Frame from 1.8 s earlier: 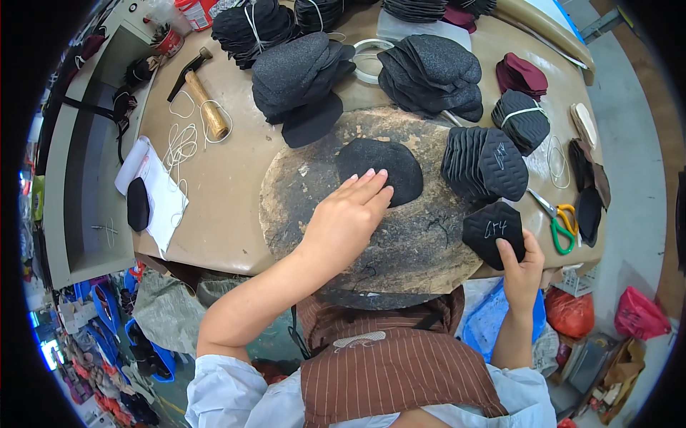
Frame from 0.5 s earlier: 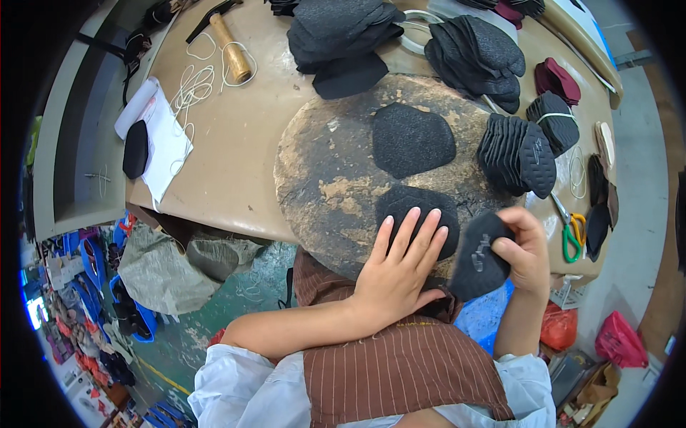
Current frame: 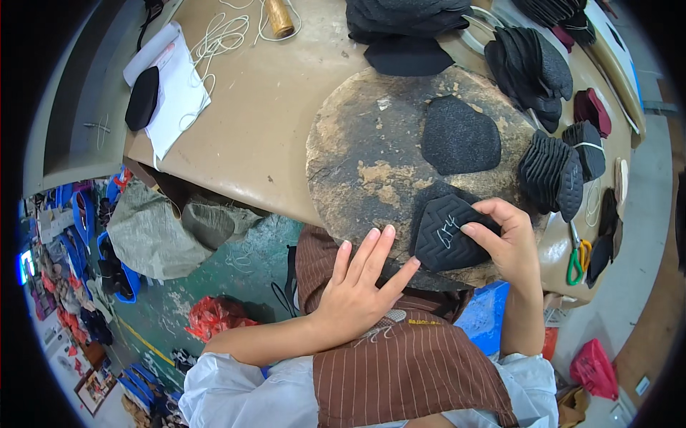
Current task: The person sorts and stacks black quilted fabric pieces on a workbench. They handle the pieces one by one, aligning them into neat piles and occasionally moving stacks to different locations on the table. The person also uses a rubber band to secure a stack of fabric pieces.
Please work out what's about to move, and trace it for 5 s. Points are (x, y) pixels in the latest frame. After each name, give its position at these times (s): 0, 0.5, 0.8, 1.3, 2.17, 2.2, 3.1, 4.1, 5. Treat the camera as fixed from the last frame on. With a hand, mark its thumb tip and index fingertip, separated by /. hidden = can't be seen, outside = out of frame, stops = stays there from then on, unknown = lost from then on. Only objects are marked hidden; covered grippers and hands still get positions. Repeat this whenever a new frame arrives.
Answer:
black quilted piece marked 654: (450, 233) (448, 235) (449, 235) (448, 235) (394, 184) (372, 170) (348, 138) stops
black quilted piece marked 654: (570, 185) (570, 185) (570, 185) (570, 185) (570, 185) (569, 183) (574, 206) (451, 225) (397, 200)
left hand: (393, 295)/(412, 264) (389, 295)/(395, 271) (392, 291)/(411, 269) (400, 293)/(419, 258) (382, 188)/(341, 116) (364, 176)/(326, 108) (403, 294)/(423, 260) (389, 274)/(418, 252) (380, 198)/(349, 132)
right hand: (465, 228)/(466, 215) (463, 233)/(466, 221) (462, 233)/(466, 223) (459, 234)/(463, 223) (561, 202)/(579, 194) (562, 199)/(580, 191) (574, 214)/(581, 204) (462, 221)/(467, 208) (515, 227)/(536, 215)

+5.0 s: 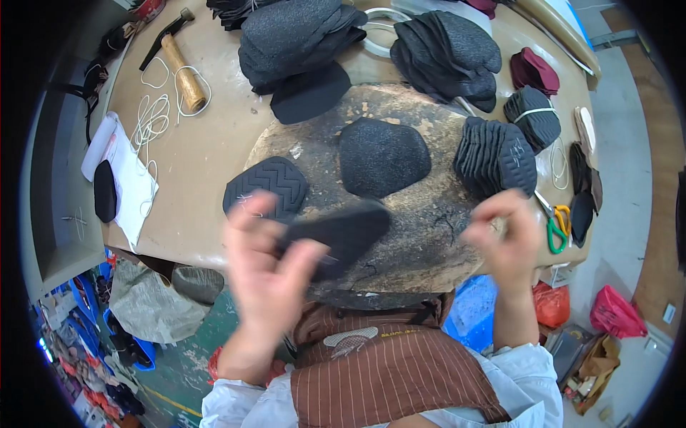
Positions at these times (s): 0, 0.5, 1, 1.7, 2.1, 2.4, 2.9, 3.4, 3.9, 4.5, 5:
black quilted piece marked 654: (334, 240) (242, 193) (242, 193) (242, 193) (242, 193) (242, 193) (242, 193) hidden hidden hidden hidden
black quilted piece marked 654: (517, 163) (531, 163) (465, 248) (400, 249) (400, 248) (399, 246) (399, 259) (262, 207) stops
black quilted piece: hidden hidden hidden (513, 162) (513, 162) (513, 162) (513, 162) (513, 162) (482, 232) (397, 250) (398, 249)
plain black padding piece: (384, 157) (387, 144) (398, 240) hidden hidden hidden hidden hidden hidden hidden hidden
left hand: (315, 245)/(269, 192) (384, 207)/(388, 184) (384, 316)/(385, 286) (371, 314)/(376, 293) (366, 309)/(376, 283) (377, 308)/(370, 286) (385, 281)/(376, 245) (241, 214)/(212, 175) (372, 316)/(376, 289) (365, 316)/(374, 292) (361, 308)/(373, 280)
right hand: (465, 230)/(486, 211) (533, 171)/(549, 159) (484, 238)/(485, 218) (411, 242)/(416, 226) (410, 240)/(416, 227) (410, 245)/(415, 231) (426, 255)/(447, 254) (509, 189)/(528, 166) (498, 229)/(506, 211) (413, 250)/(417, 235) (411, 248)/(418, 236)

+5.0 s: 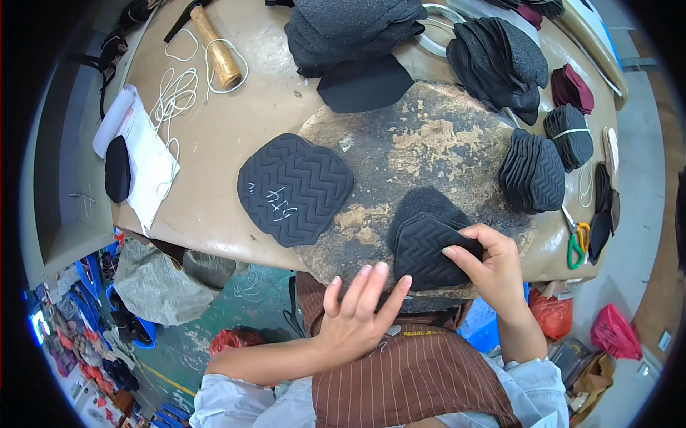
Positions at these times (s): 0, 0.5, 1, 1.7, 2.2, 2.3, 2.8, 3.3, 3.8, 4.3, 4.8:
black quilted piece: (434, 253) (437, 251) (300, 204) (296, 199) (296, 199) (296, 199) (296, 199) (296, 199) hidden hidden hidden
black quilted piece: (547, 174) (547, 174) (547, 174) (439, 249) (435, 246) (434, 247) (434, 247) (422, 277) (294, 196) stops
black quilted piece: hidden hidden hidden (543, 175) (543, 175) (543, 175) (543, 175) (543, 175) (546, 173) (445, 250) (439, 251)
left hand: (387, 307)/(405, 280) (428, 302)/(415, 272) (272, 209)/(242, 162) (398, 313)/(408, 282) (397, 316)/(409, 288) (401, 316)/(410, 285) (414, 323)/(400, 277) (409, 292)/(393, 228) (418, 308)/(415, 255) (400, 317)/(408, 281) (390, 321)/(388, 284)
right hand: (447, 252)/(453, 240) (458, 255)/(473, 249) (550, 187)/(566, 165) (455, 245)/(459, 224) (447, 241)/(452, 219) (446, 241)/(451, 220) (448, 246)/(457, 227) (477, 265)/(496, 253) (550, 180)/(570, 166) (459, 245)/(462, 237) (453, 252)/(457, 243)

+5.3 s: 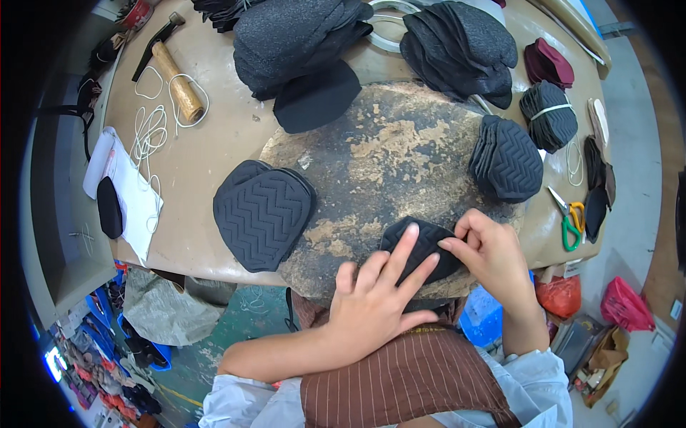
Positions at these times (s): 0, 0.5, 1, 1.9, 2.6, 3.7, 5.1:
black quilted piece: (420, 250) (260, 215) stops
black quilted piece: (516, 160) (516, 160) (516, 160) (523, 162) (520, 304) (409, 266) (404, 266)
plain black padding piece: hidden hidden hidden (391, 171) (408, 257) hidden hidden
stack of black padding pieces: hidden hidden (474, 39) (394, 176) stops
left hand: (426, 314)/(424, 259) (243, 215)/(196, 178) (446, 38)/(463, 36) (387, 227)/(390, 209) (387, 300)/(398, 278) (384, 322)/(380, 290) (381, 318)/(385, 292)
right hand: (447, 243)/(463, 241) (499, 235)/(509, 226) (518, 228)/(520, 224) (526, 172)/(548, 152) (541, 277)/(530, 265) (425, 246)/(424, 237) (426, 249)/(427, 242)

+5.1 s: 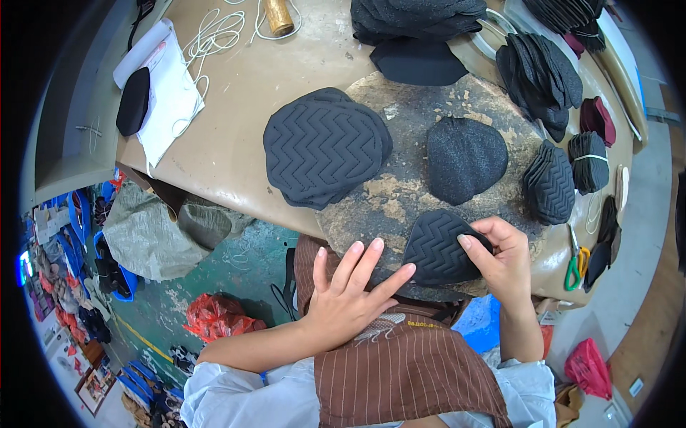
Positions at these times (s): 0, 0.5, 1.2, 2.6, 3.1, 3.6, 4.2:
black quilted piece: (443, 248) (446, 248) (448, 251) (339, 151) stops
black quilted piece: (553, 184) (553, 184) (553, 184) (558, 206) (522, 278) (447, 249) (445, 251)
plain black padding piece: (466, 159) (466, 159) (466, 159) (463, 152) (452, 245) hidden hidden
left hand: (389, 300)/(409, 271) (404, 312)/(420, 253) (434, 308)/(453, 244) (442, 214)/(451, 198) (408, 289)/(419, 274) (394, 315)/(404, 276) (391, 308)/(403, 277)
right hand: (461, 240)/(464, 234) (460, 253)/(468, 243) (468, 260)/(484, 262) (569, 221)/(573, 206) (544, 272)/(540, 253) (462, 243)/(462, 229) (463, 248)/(466, 237)

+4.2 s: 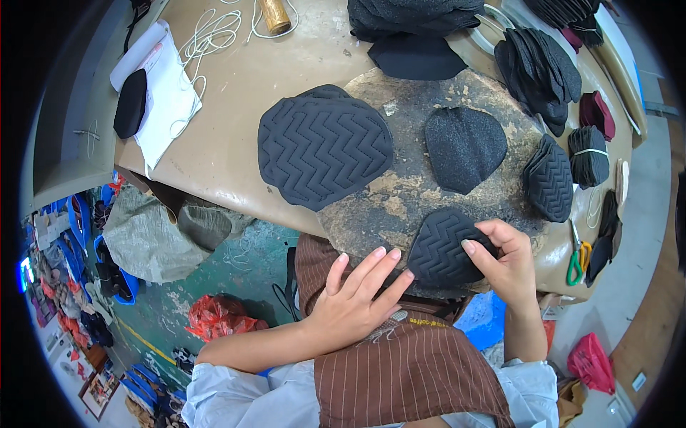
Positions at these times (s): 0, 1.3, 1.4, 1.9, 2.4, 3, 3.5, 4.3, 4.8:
black quilted piece: (447, 248) (437, 250) (437, 247) (447, 282) (334, 197) (295, 137) stops
black quilted piece: (550, 179) (550, 179) (550, 179) (550, 179) (550, 179) (547, 178) (556, 185) (569, 196) (549, 310)
plain black padding piece: (465, 149) (465, 149) (465, 149) (465, 149) (465, 149) (464, 139) (474, 141) (462, 249) (461, 248)
left hand: (393, 306)/(405, 275) (429, 308)/(431, 248) (440, 307)/(445, 243) (452, 297)/(466, 254) (323, 167)/(303, 160) (448, 186)/(452, 174) (454, 187)/(461, 179) (441, 299)/(448, 242) (444, 294)/(452, 239)
right hand: (465, 245)/(468, 234) (473, 251)/(478, 255) (472, 250)/(481, 253) (470, 293)/(488, 272) (520, 245)/(531, 244) (549, 189)/(571, 172) (560, 198)/(574, 185) (587, 198)/(575, 176) (553, 258)/(531, 250)

